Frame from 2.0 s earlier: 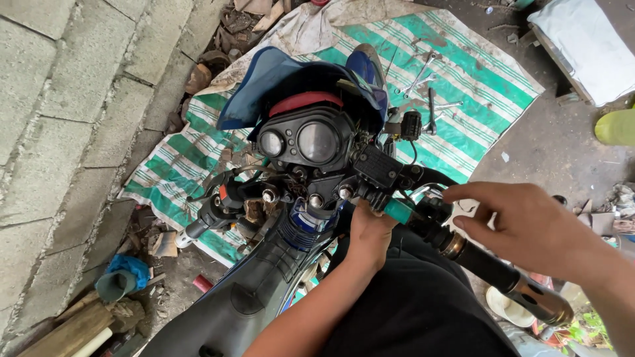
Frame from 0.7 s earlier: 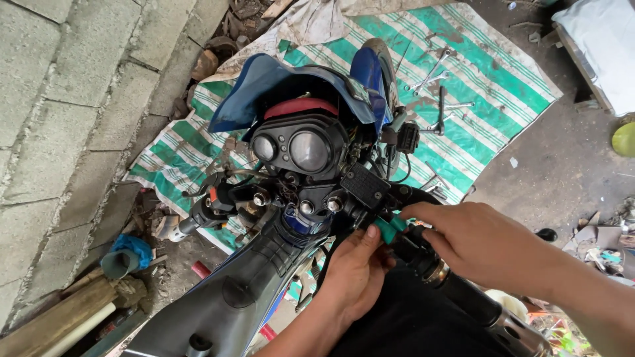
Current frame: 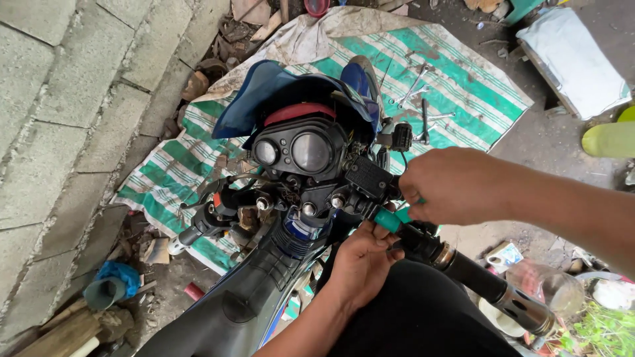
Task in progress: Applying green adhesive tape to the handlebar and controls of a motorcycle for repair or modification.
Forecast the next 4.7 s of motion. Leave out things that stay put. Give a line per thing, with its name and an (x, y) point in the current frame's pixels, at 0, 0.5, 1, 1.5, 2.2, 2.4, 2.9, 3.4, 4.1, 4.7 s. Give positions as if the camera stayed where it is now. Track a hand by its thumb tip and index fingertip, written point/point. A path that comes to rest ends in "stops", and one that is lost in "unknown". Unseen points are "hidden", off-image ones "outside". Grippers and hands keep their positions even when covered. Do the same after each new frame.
strip of green tape: (394, 217) (386, 223) (381, 225) (380, 235) (385, 228) (386, 225) (385, 226) (383, 220) stops
left hand: (382, 246)/(371, 240) (378, 244)/(373, 237) (367, 239)/(375, 230) (380, 237)/(368, 213) (379, 235)/(366, 225) (380, 234)/(368, 224) (380, 241)/(366, 235) (380, 232)/(371, 219) (359, 259)/(363, 235) (337, 226)/(379, 225)
right hand: (411, 216)/(418, 208) (397, 202)/(402, 205) (396, 221)/(399, 220) (368, 272)/(367, 274) (380, 248)/(375, 272) (379, 246)/(375, 265) (380, 244)/(375, 263) (392, 252)/(388, 235) (428, 294)/(418, 282) (452, 285)/(449, 288)

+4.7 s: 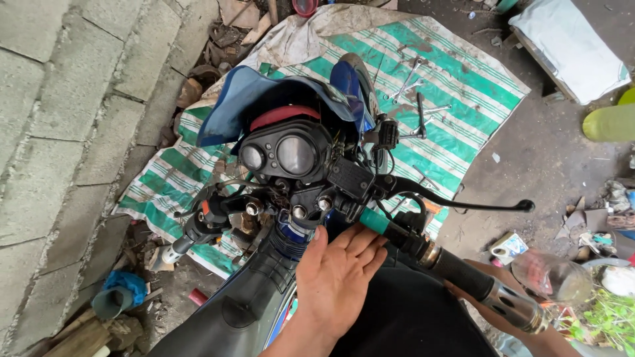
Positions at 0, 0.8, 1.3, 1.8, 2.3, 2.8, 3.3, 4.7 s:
left hand: (320, 230)/(365, 226) (329, 221)/(349, 235) (308, 263)/(327, 238) outside outside outside outside (265, 314)/(258, 309)
right hand: (448, 282)/(446, 286) (456, 247)/(451, 244) (411, 258)/(411, 259) (301, 331)/(323, 332) outside outside outside outside

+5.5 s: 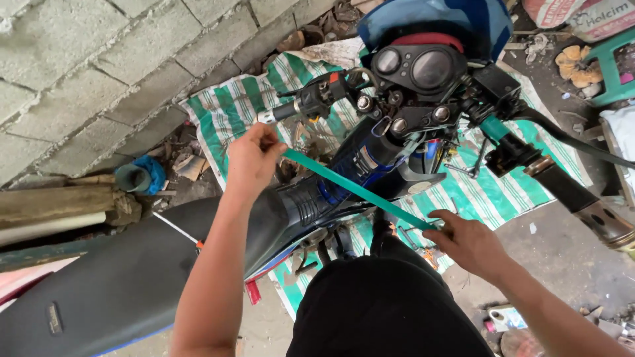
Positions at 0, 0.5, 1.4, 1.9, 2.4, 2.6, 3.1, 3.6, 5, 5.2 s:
roll of green tape: (438, 227) (424, 250) hidden hidden hidden hidden (125, 294) (121, 307) hidden hidden
strip of green tape: (355, 189) (337, 211) (367, 247) hidden hidden hidden hidden hidden (530, 152) (526, 148)
left hand: (284, 147)/(274, 142) (258, 171)/(248, 165) (346, 224)/(350, 211) (292, 255)/(306, 249) (240, 314)/(238, 322) outside outside outside/(191, 350) (523, 154)/(515, 100) (520, 151)/(514, 96)
right hand: (432, 234)/(432, 221) (418, 249)/(416, 246) (384, 270)/(401, 285) (309, 285)/(325, 293) outside (195, 348)/(202, 341) (143, 299)/(111, 300) (176, 302)/(164, 284) (538, 151)/(528, 158) (530, 153)/(528, 159)

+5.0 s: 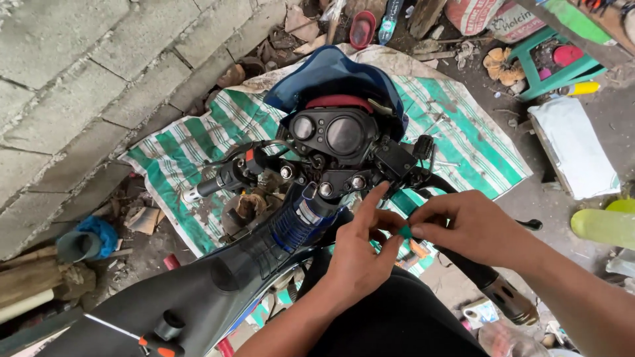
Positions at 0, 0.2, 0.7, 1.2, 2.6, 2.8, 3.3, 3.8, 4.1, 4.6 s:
strip of green tape: (405, 231) (401, 225) (400, 217) (397, 205) (396, 206) (394, 205) (399, 204) (398, 201) (400, 206) (402, 207)
left hand: (397, 236)/(383, 183) (396, 231)/(384, 177) (397, 229)/(372, 182) (390, 207)/(375, 191) (389, 206)/(372, 197) (387, 206)/(370, 199) (391, 209)/(375, 197) stops
right hand: (412, 228)/(408, 231) (407, 229)/(408, 232) (407, 210)/(408, 210) (404, 194)/(407, 198) (415, 193)/(417, 191) (414, 227)/(407, 190) (413, 224)/(408, 194) (408, 225)/(391, 198) (413, 232)/(399, 229) (381, 231)/(387, 225)

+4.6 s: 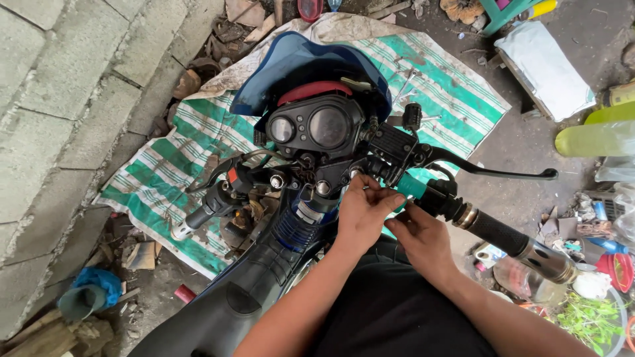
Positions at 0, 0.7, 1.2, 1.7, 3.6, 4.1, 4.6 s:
left hand: (403, 195)/(380, 187) (399, 196)/(373, 184) (384, 211)/(373, 202) (390, 210)/(375, 195) (368, 192)/(387, 191) stops
right hand: (392, 220)/(397, 210) (394, 211)/(396, 216) (396, 213)/(400, 215) (394, 212)/(397, 212) (588, 340)/(613, 319) unknown

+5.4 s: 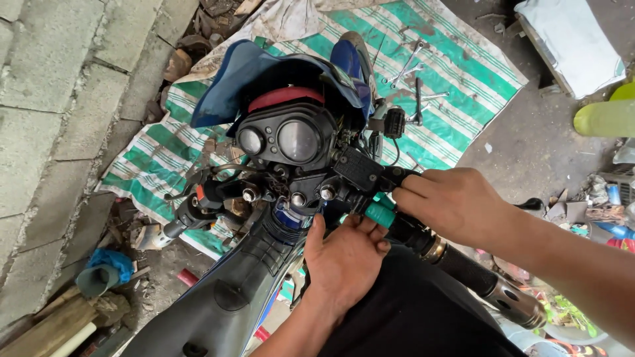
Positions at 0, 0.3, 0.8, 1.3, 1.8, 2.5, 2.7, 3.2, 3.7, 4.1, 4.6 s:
strip of green tape: (380, 213) (380, 212) (378, 213) (384, 215) (388, 212) (401, 213) (402, 204) (382, 225) (374, 246) (376, 235) (375, 220)
left hand: (318, 218)/(353, 227) (303, 213)/(354, 221) (317, 214)/(354, 223) (374, 208)/(377, 202) (380, 215)/(377, 209) (388, 214)/(390, 212) (398, 216)/(400, 202) (390, 212)/(396, 204) (364, 254)/(367, 244) (352, 258)/(366, 259) (366, 240)/(362, 216)
right hand: (410, 186)/(411, 201) (400, 195)/(400, 197) (389, 211)/(398, 210) (395, 224)/(395, 218) (406, 220)/(389, 197) (406, 205)/(397, 190) (410, 199)/(396, 179) (390, 211)/(384, 182) (363, 261)/(353, 244) (345, 284)/(340, 284) (342, 265)/(343, 267)

